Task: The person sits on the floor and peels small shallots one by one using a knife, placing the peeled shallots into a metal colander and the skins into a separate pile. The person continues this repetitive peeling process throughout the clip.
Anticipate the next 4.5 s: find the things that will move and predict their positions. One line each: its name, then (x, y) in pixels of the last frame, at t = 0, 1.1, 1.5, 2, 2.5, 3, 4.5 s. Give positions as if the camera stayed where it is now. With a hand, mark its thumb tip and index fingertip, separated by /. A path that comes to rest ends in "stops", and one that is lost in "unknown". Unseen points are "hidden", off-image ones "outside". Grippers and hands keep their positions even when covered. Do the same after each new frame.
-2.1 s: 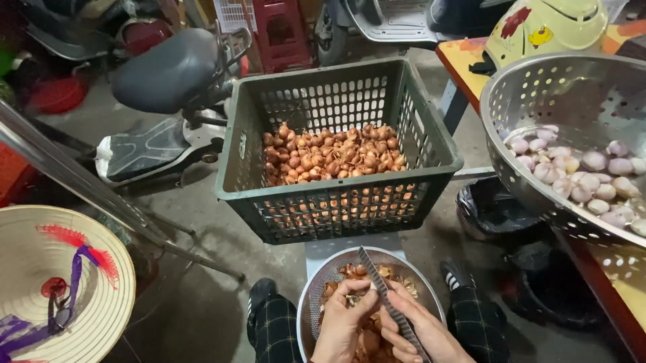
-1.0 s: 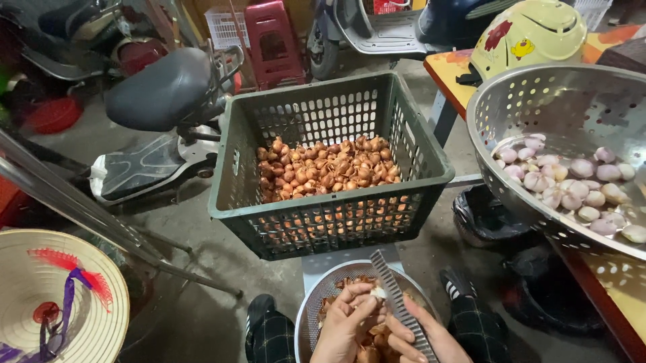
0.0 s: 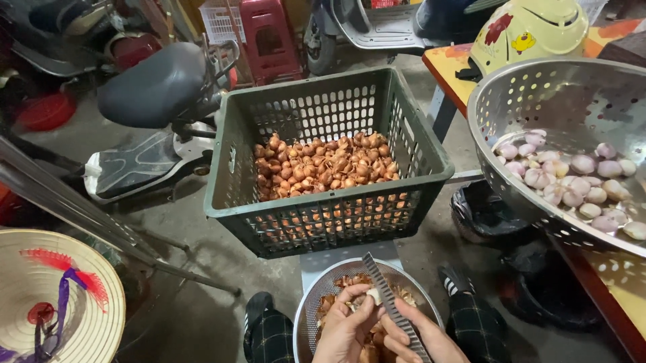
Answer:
ridged metal knife: (390, 302) (391, 313) (399, 308) (402, 306) (388, 318) (391, 313) (375, 298)
small pale shallot: (373, 295) (373, 296) (374, 295) (371, 296) (368, 298) (369, 297) (357, 286)
left hand: (372, 297)/(369, 289) (374, 302)/(367, 287) (373, 302)/(368, 287) (370, 303)/(364, 288) (372, 305)/(363, 294) (368, 300)/(363, 290) (363, 278)/(360, 251)
right hand: (388, 299)/(401, 335) (386, 306)/(368, 293) (397, 303)/(403, 340) (402, 303)/(407, 341) (387, 313)/(377, 296) (388, 310)/(375, 295) (382, 296)/(363, 275)

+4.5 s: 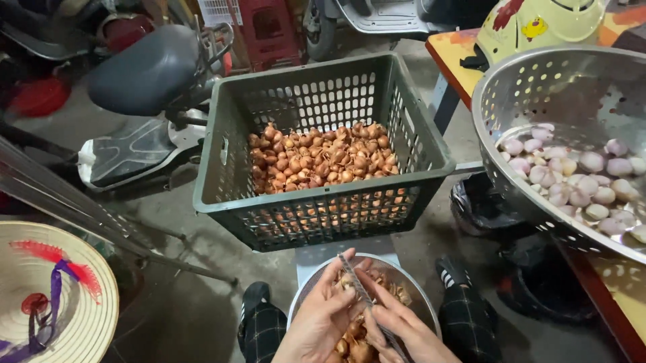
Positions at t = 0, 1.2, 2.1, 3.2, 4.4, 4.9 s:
ridged metal knife: (368, 302) (381, 299) (389, 292) (389, 301) (388, 296) (389, 292)
small pale shallot: (349, 289) (360, 294) (369, 281) (372, 285) (372, 280) (380, 284)
left hand: (356, 283)/(354, 252) (370, 290)/(362, 293) (365, 283)/(362, 281) (367, 287)/(366, 278) (372, 284)/(367, 278) (378, 286)/(374, 277)
right hand: (375, 300)/(357, 276) (377, 312)/(374, 271) (397, 291)/(393, 338) (387, 297)/(379, 312) (392, 298)/(377, 270) (398, 298)/(382, 271)

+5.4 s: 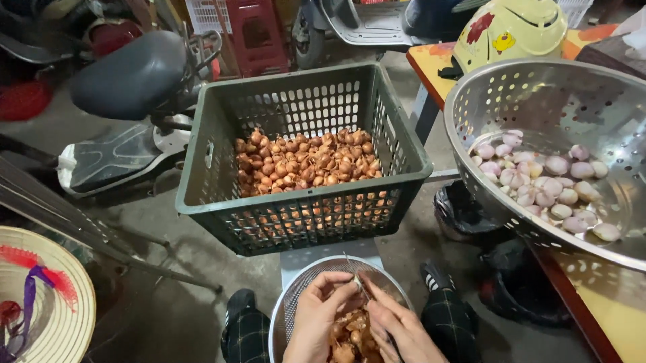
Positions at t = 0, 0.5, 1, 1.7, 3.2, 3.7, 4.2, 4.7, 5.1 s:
small pale shallot: (357, 282) (350, 287) (350, 282) (351, 283) (348, 282) (347, 278) stops
left hand: (355, 282)/(351, 277) (351, 285)/(355, 273) (348, 282)/(340, 264) (348, 280)/(338, 262) (343, 279)/(335, 269) (344, 282)/(334, 272) (344, 277)/(334, 268) stops
right hand: (371, 298)/(363, 277) (375, 297)/(356, 270) (370, 298)/(357, 270) (368, 297)/(348, 284) (368, 296)/(352, 299) (362, 295)/(352, 275) (361, 298)/(356, 273) (372, 291)/(377, 332) (368, 300)/(358, 279)

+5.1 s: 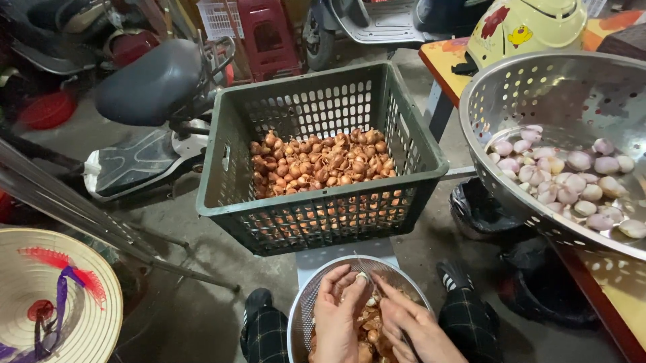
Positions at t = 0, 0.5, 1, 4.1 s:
small pale shallot: (361, 277) (365, 281) hidden (368, 289)
left hand: (362, 279)/(348, 267) (366, 282)/(363, 270) (364, 283)/(359, 280) (369, 294)/(367, 279)
right hand: (386, 299)/(374, 278) (382, 295)/(372, 269) (373, 311)/(368, 272) (404, 306)/(382, 293)

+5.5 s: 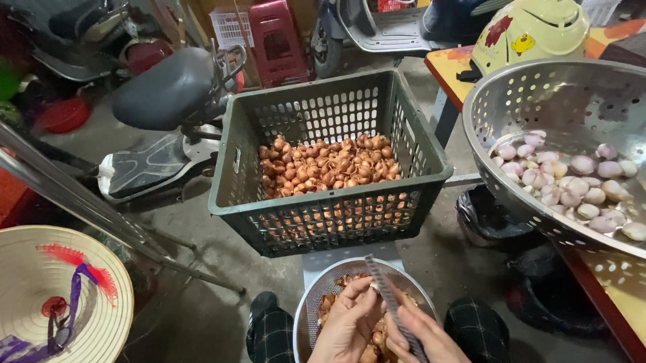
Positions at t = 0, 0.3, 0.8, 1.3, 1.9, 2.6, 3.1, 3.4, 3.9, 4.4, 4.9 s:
ridged metal knife: (392, 305) (385, 304) (383, 301) (386, 303) (386, 304) (390, 309) (385, 303) (404, 298) (405, 313) (384, 303) (390, 303)
right hand: (398, 304)/(377, 282) (391, 307)/(381, 284) (386, 312)/(376, 278) (391, 308)/(381, 280) (388, 309)/(376, 282) (394, 307)/(384, 285) (387, 310)/(378, 281) (408, 299)/(386, 282) (401, 303)/(388, 284) (388, 310)/(378, 283) (395, 305)/(383, 282)

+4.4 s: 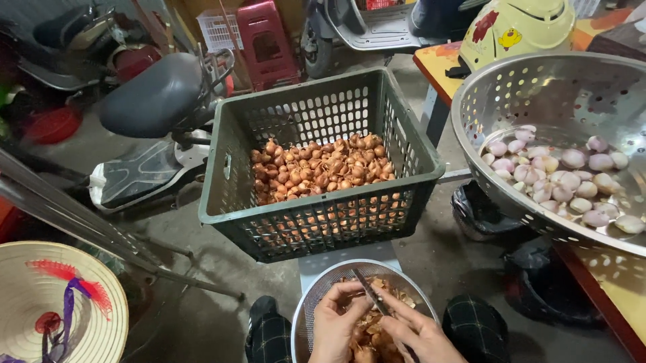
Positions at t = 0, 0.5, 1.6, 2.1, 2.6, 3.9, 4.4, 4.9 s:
ridged metal knife: (381, 308) (387, 307) (384, 305) (390, 308) (398, 313) (370, 300) (392, 320) (416, 341)
small pale shallot: (369, 296) (372, 291) (371, 298) (371, 297) (369, 296) (361, 300) (413, 241) hidden
left hand: (372, 297)/(365, 287) (373, 297)/(365, 288) (374, 301)/(365, 293) (370, 301)/(362, 293) (366, 297)/(363, 293) (357, 302)/(357, 297) (413, 252)/(404, 248) (403, 243)/(403, 232)
right hand: (385, 315)/(374, 287) (392, 309)/(379, 285) (404, 310)/(377, 299) unknown

